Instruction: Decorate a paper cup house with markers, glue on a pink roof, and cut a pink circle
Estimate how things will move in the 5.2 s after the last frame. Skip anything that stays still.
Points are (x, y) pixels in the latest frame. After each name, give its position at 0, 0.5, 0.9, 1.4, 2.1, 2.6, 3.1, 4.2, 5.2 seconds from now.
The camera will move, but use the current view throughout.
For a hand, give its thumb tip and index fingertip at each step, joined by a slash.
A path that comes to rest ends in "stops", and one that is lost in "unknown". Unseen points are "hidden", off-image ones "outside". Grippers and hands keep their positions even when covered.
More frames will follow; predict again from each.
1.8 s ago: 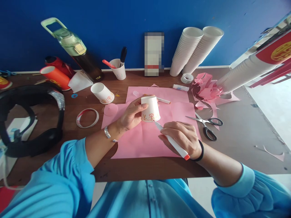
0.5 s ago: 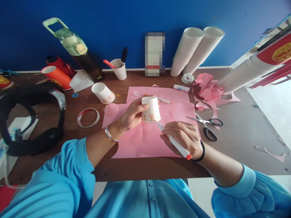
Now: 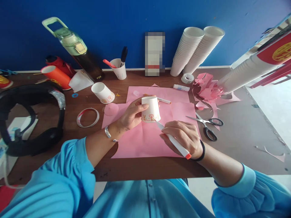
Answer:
white paper cup with red drawings: (151, 109) (151, 109) (150, 109) (150, 109) (150, 110) (150, 109) (147, 109) (158, 106) (155, 109)
white marker with red end: (174, 141) (176, 144) (175, 141) (177, 141) (178, 142) (179, 142) (181, 112) (178, 106) (178, 105)
left hand: (148, 104)/(156, 98) (148, 104)/(156, 98) (148, 104)/(157, 98) (147, 104)/(156, 98) (146, 104)/(157, 98) (145, 104)/(156, 98) (144, 101)/(156, 99) (162, 122)/(159, 99) (156, 114)/(155, 99)
right hand: (163, 133)/(162, 134) (164, 134)/(163, 135) (163, 133)/(163, 135) (165, 133)/(164, 134) (166, 133)/(165, 134) (167, 134)/(166, 134) (158, 129)/(171, 103) (163, 116)/(166, 102) (170, 111)/(167, 101)

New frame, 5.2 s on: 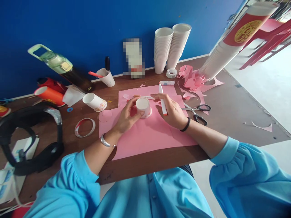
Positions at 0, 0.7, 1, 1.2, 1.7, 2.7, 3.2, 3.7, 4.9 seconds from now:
white paper cup with red drawings: (144, 108) (137, 107) (140, 108) (141, 109) (145, 107) (140, 106) stops
white marker with red end: (163, 100) (159, 103) (160, 101) (157, 104) (160, 101) (171, 114) (168, 123) (163, 128) (165, 126)
left hand: (145, 112)/(142, 98) (139, 105)/(137, 98) (140, 106)/(140, 97) (142, 107)/(143, 99) (149, 122)/(146, 95) (149, 119)/(144, 100) stops
right hand: (158, 107)/(152, 98) (148, 118)/(149, 102) (147, 120)/(149, 97) (145, 122)/(145, 100) (148, 118)/(149, 97) (160, 114)/(156, 108) (158, 117)/(153, 117) (151, 124)/(150, 122) (153, 122)/(152, 117)

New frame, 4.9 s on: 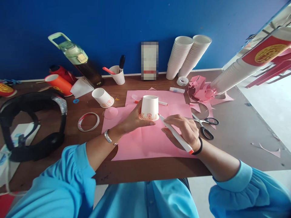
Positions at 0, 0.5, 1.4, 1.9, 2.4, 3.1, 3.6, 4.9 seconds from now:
white marker with red end: (176, 134) (180, 125) (180, 116) (170, 105) (163, 107) (184, 123) (173, 127) (177, 126)
left hand: (156, 124)/(155, 102) (156, 123)/(154, 103) (160, 124)/(151, 103) (158, 120)/(149, 98) (159, 120)/(146, 93) (158, 123)/(149, 95) (160, 125)/(149, 95) (158, 122)/(153, 102)
right hand: (163, 128)/(163, 123) (168, 120)/(167, 115) (172, 112)/(167, 111) (159, 107)/(161, 102) (148, 116)/(155, 101) (169, 117)/(162, 115) (162, 121)/(156, 118) (167, 120)/(164, 117)

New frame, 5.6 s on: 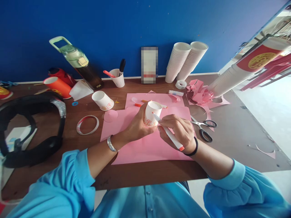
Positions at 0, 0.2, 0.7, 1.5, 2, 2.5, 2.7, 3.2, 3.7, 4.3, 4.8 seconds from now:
white marker with red end: (169, 133) (168, 132) (171, 130) (173, 125) (174, 125) (172, 129) (169, 136) (165, 134) stops
right hand: (161, 124)/(159, 125) (161, 124)/(159, 125) (164, 122)/(161, 123) (166, 118)/(163, 119) (166, 118)/(163, 119) (165, 121)/(163, 123) (160, 127)/(158, 129) (158, 125)/(156, 125) stops

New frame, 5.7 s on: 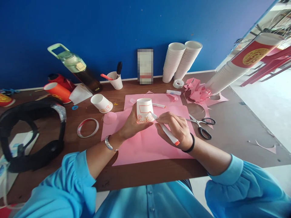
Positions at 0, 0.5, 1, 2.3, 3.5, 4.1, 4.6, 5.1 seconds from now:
left hand: (154, 123)/(146, 105) (154, 123)/(146, 106) (153, 123)/(147, 107) (157, 126)/(151, 107) (158, 127)/(151, 107) (159, 128)/(151, 109) (157, 125)/(150, 107) (156, 124)/(148, 106)

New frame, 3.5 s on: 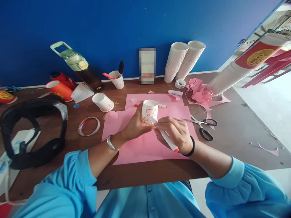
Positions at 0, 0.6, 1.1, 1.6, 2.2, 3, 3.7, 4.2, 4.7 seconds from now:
white marker with red end: (164, 134) (164, 134) (166, 131) (168, 129) (169, 128) (174, 122) (171, 107) (171, 106) (172, 110)
left hand: (159, 126)/(153, 107) (160, 128)/(153, 109) (159, 125)/(151, 106) (158, 124)/(150, 106) (157, 123)/(150, 105) (154, 122)/(147, 104) (144, 121)/(153, 109) (151, 121)/(153, 107) (151, 121)/(155, 110)
right hand: (157, 127)/(155, 128) (156, 126)/(154, 127) (159, 123)/(157, 124) (160, 121)/(158, 122) (161, 120)/(159, 122) (164, 120)/(160, 117) (153, 124)/(161, 99) (154, 120)/(162, 97) (154, 123)/(163, 98)

